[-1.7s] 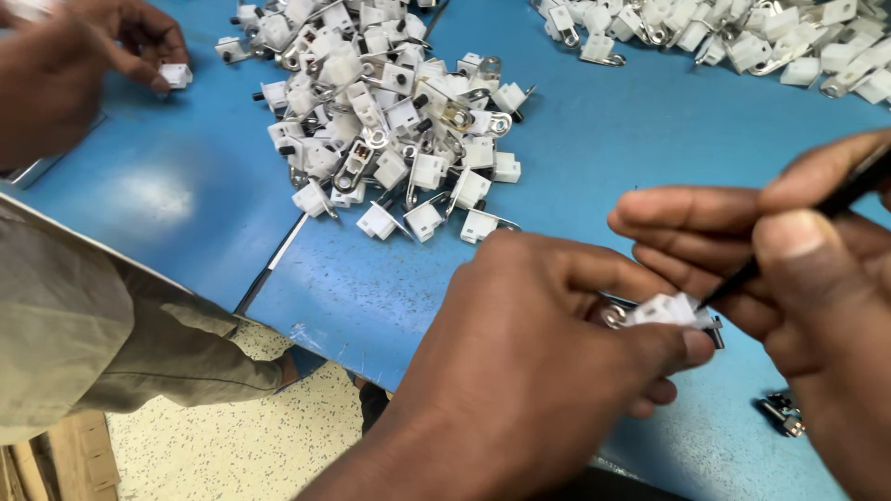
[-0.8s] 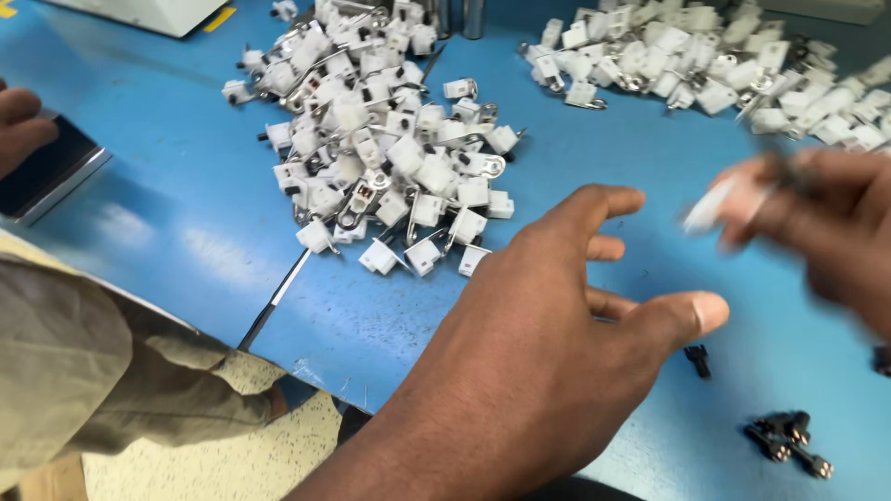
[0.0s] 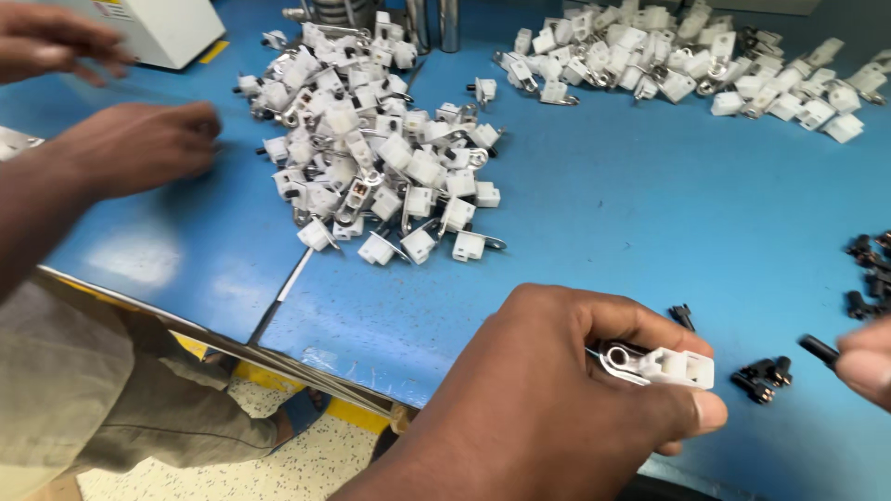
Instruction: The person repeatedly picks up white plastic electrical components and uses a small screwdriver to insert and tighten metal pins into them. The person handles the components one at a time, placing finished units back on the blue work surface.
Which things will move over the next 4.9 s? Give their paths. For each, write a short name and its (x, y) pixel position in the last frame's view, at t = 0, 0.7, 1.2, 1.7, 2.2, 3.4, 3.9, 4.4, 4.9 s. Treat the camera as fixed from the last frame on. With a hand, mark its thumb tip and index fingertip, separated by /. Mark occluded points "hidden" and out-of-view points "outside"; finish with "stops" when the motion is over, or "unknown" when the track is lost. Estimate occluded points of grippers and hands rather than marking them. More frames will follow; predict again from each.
black tweezers: (827, 355) (827, 277) (865, 292) (849, 286) (808, 317) (566, 75) (785, 299) (860, 350) hidden
white plastic switch housing: (668, 367) (678, 338) (714, 342) (718, 328) (708, 340) hidden hidden hidden hidden
white plastic switch housing: (557, 92) (557, 92) (557, 92) (557, 92) (557, 92) (549, 97) (633, 304) (660, 335) (735, 315)
black plunger with copper contact: (780, 395) (718, 346) (754, 340) (759, 325) (745, 339) hidden hidden hidden hidden
left hand: (719, 408)/(700, 389) (713, 376)/(695, 356) (766, 382)/(736, 378) (764, 364)/(739, 373) (765, 372)/(730, 380) (422, 142)/(390, 77) (691, 329)/(671, 350) (723, 370)/(690, 384) (789, 373)/(776, 394)
right hand: (814, 377)/(819, 367) (777, 339)/(772, 304) outside/(850, 178) outside/(761, 192) (842, 171)/(755, 207) (570, 107)/(582, 89) (728, 363)/(715, 322) (792, 382)/(798, 342) (741, 294)/(733, 279)

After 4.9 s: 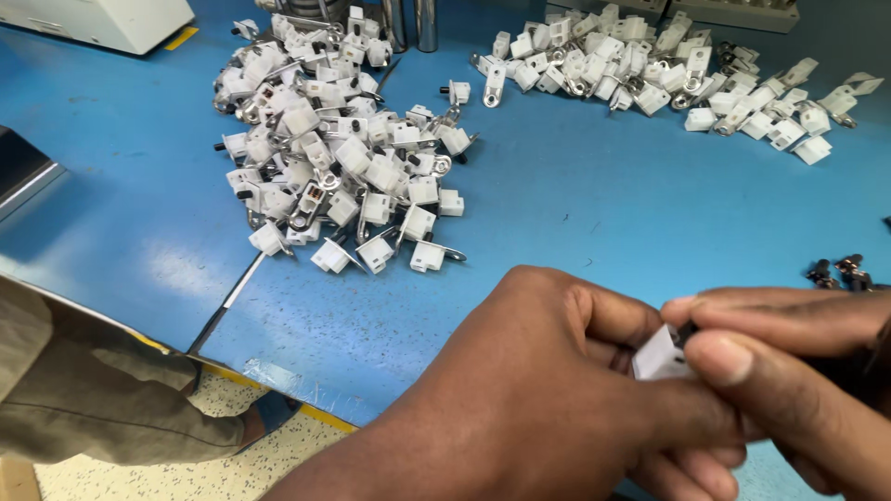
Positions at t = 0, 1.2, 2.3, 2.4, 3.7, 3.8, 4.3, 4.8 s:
black tweezers: hidden (805, 232) (561, 60) (607, 61) (802, 363) (757, 361) (828, 299) (788, 277)
white plastic switch housing: (663, 356) (643, 312) hidden hidden hidden hidden hidden hidden
white plastic switch housing: (494, 84) (494, 84) (489, 70) (510, 61) (624, 357) (607, 354) (634, 347) (632, 339)
black plunger with copper contact: (686, 331) (659, 308) hidden hidden hidden hidden hidden hidden
left hand: (729, 408)/(717, 428) (708, 365)/(674, 388) (424, 147)/(383, 104) (468, 154)/(426, 121) (641, 391)/(644, 374) (652, 381)/(653, 362) (676, 387)/(674, 371) (686, 360)/(692, 375)
right hand: (697, 316)/(692, 299) (882, 137)/(822, 132) (521, 85)/(532, 75) (555, 96)/(559, 80) (714, 379)/(699, 338) (687, 392)/(674, 343) (801, 261)/(788, 254) (720, 196)/(682, 196)

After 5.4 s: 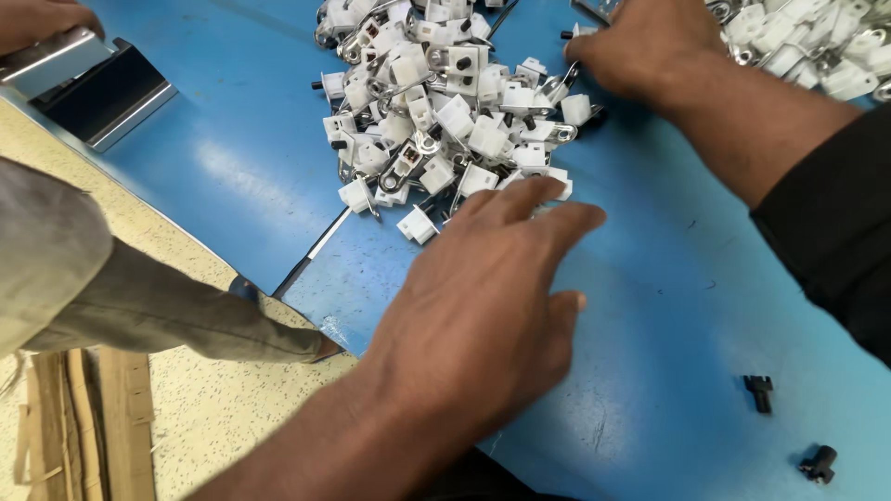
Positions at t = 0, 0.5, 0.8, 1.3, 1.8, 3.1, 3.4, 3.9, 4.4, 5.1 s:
black tweezers: (592, 11) outside outside (875, 474) outside outside outside outside outside outside
white plastic switch housing: (582, 36) hidden (576, 92) hidden hidden hidden hidden hidden hidden hidden
white plastic switch housing: hidden hidden hidden hidden hidden (681, 271) (720, 321) (872, 361) (852, 371) (794, 382)
bunch of white plastic housings: hidden hidden hidden hidden (682, 27) outside stops
black plunger with copper contact: (817, 463) (817, 463) (817, 463) (821, 453) (839, 468) (827, 432) (863, 441) outside outside hidden
left hand: (568, 290)/(585, 198) (831, 192)/(783, 158) (581, 119)/(571, 87) (663, 124)/(683, 61) (649, 42)/(634, 10) (662, 299)/(699, 247) (728, 362)/(710, 327) outside/(846, 379) outside/(848, 389) (795, 414)/(763, 386)
right hand: (567, 49)/(606, 33) (788, 208)/(866, 145) outside (777, 459)/(791, 434) (771, 462)/(800, 470) (804, 449)/(854, 410) (873, 420)/outside outside outside outside

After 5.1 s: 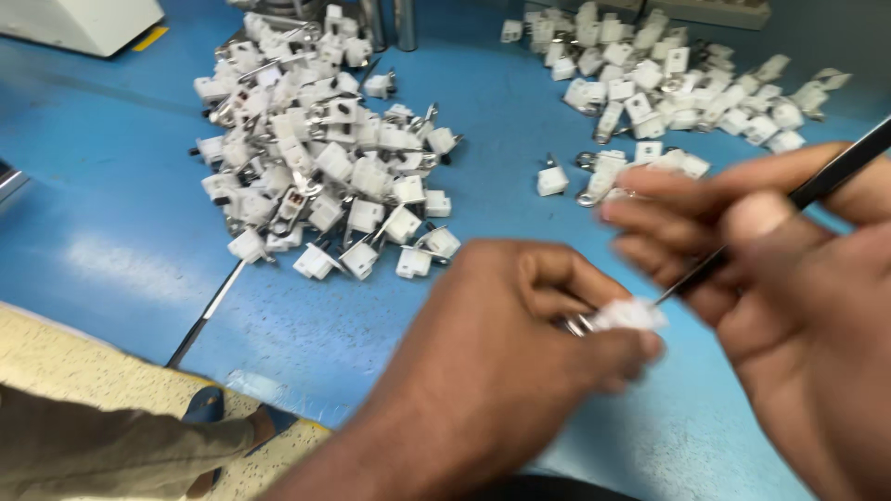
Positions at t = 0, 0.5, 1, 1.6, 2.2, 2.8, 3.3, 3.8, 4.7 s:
black tweezers: (794, 202) (577, 146) (828, 318) (821, 302) (812, 281) (729, 294) (760, 287) (780, 184) (883, 222)
white plastic switch housing: (553, 180) (548, 171) (669, 383) (604, 348) (627, 354) (624, 383) (644, 360) (522, 280) (480, 152)
black plunger with copper contact: hidden hidden hidden hidden (698, 346) (657, 379) (668, 352) hidden hidden
left hand: (627, 340)/(609, 329) (417, 134)/(415, 66) (674, 391)/(670, 362) (647, 384)/(623, 371) (667, 395)/(643, 377) (666, 437)/(643, 396) (686, 410)/(654, 398) (538, 308)/(536, 274) (646, 401)/(630, 399)
right hand: (735, 165)/(696, 156) (551, 190)/(569, 181) (784, 345)/(778, 316) (766, 318)/(768, 301) (731, 348)/(724, 324) (701, 345)/(702, 301) (785, 226)/(770, 203) (731, 219)/(725, 206) (793, 290)/(790, 283)

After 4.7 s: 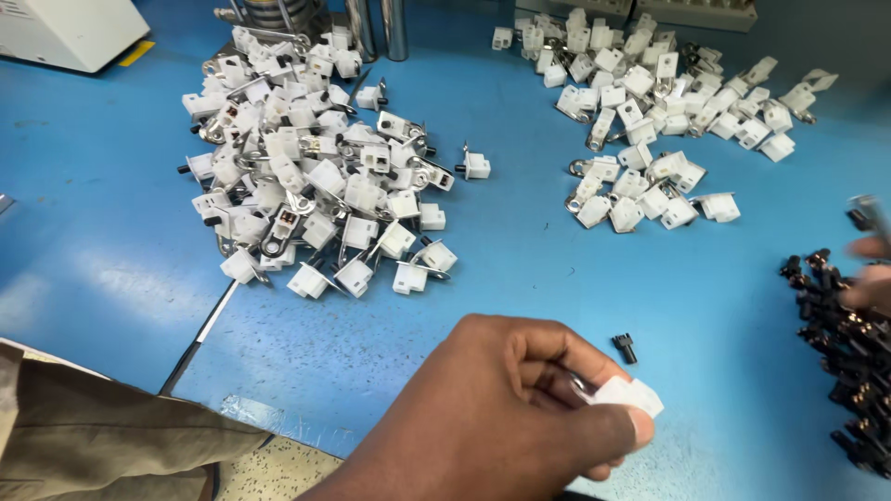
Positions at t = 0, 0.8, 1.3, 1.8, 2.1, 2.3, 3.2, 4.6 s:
black tweezers: (874, 223) (744, 273) (709, 266) (720, 249) (809, 235) (670, 285) (738, 218) (729, 279)
white plastic switch housing: (626, 398) (594, 373) (584, 382) (602, 362) (612, 323) (574, 309) (604, 330) hidden
white plastic switch housing: (593, 212) (593, 212) (593, 212) (593, 212) (593, 212) (593, 212) (593, 212) (579, 378)
black plunger with copper contact: hidden hidden hidden hidden (638, 295) (637, 300) (629, 323) hidden
left hand: (649, 420)/(632, 415) (613, 400)/(594, 390) (610, 415)/(588, 392) (627, 391)/(604, 391) (631, 357)/(588, 374) (610, 330)/(579, 338) (632, 364)/(608, 347) (621, 406)/(587, 405)
right hand: (788, 292)/(784, 284) (777, 292)/(754, 283) (678, 307)/(690, 292) (672, 269)/(679, 252) (638, 261)/(656, 261) (615, 310)/(628, 308) (699, 155)/(679, 145) (671, 318)/(690, 302)

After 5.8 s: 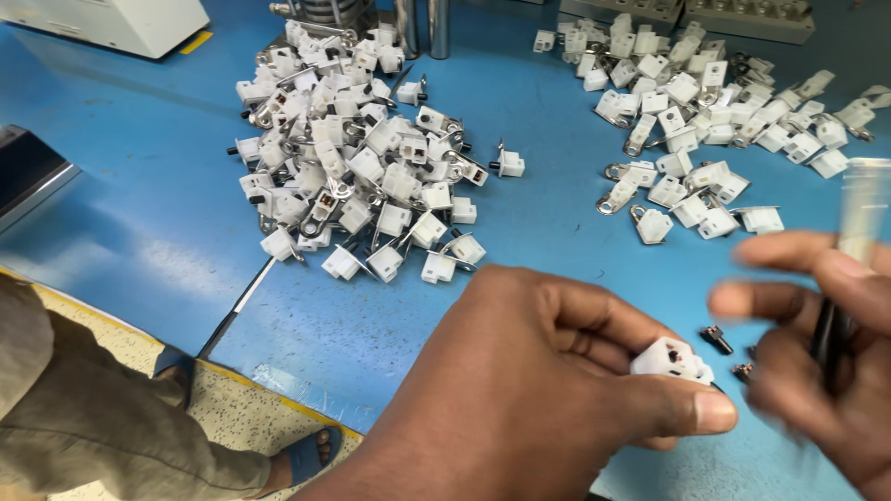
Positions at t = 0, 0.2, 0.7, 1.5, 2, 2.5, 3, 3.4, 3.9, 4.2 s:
black tweezers: (842, 285) (811, 300) (715, 331) (717, 379) (831, 217) (821, 334) (786, 280) (834, 275) (812, 248) (829, 265)
white plastic switch housing: (670, 362) (676, 364) (650, 356) hidden hidden hidden hidden hidden hidden hidden
white plastic switch housing: (651, 225) (651, 225) (651, 225) (594, 411) (625, 355) (647, 344) (680, 333) stops
black plunger with copper contact: hidden hidden hidden hidden (725, 271) (680, 345) (720, 330) (713, 328) stops
left hand: (706, 414)/(673, 394) (716, 420)/(675, 399) (700, 395)/(689, 376) (640, 418)/(605, 431) (661, 395)/(633, 373) (713, 377)/(680, 351) (732, 382)/(691, 372) (725, 378)/(690, 363) stops
right hand: (803, 273)/(775, 251) outside/(841, 203) (734, 184)/(644, 189) (660, 389)/(664, 354) (716, 277)/(713, 254) (740, 308)/(714, 278) (870, 156)/(789, 161) outside/(807, 153) (754, 280)/(755, 254) outside/(816, 169)

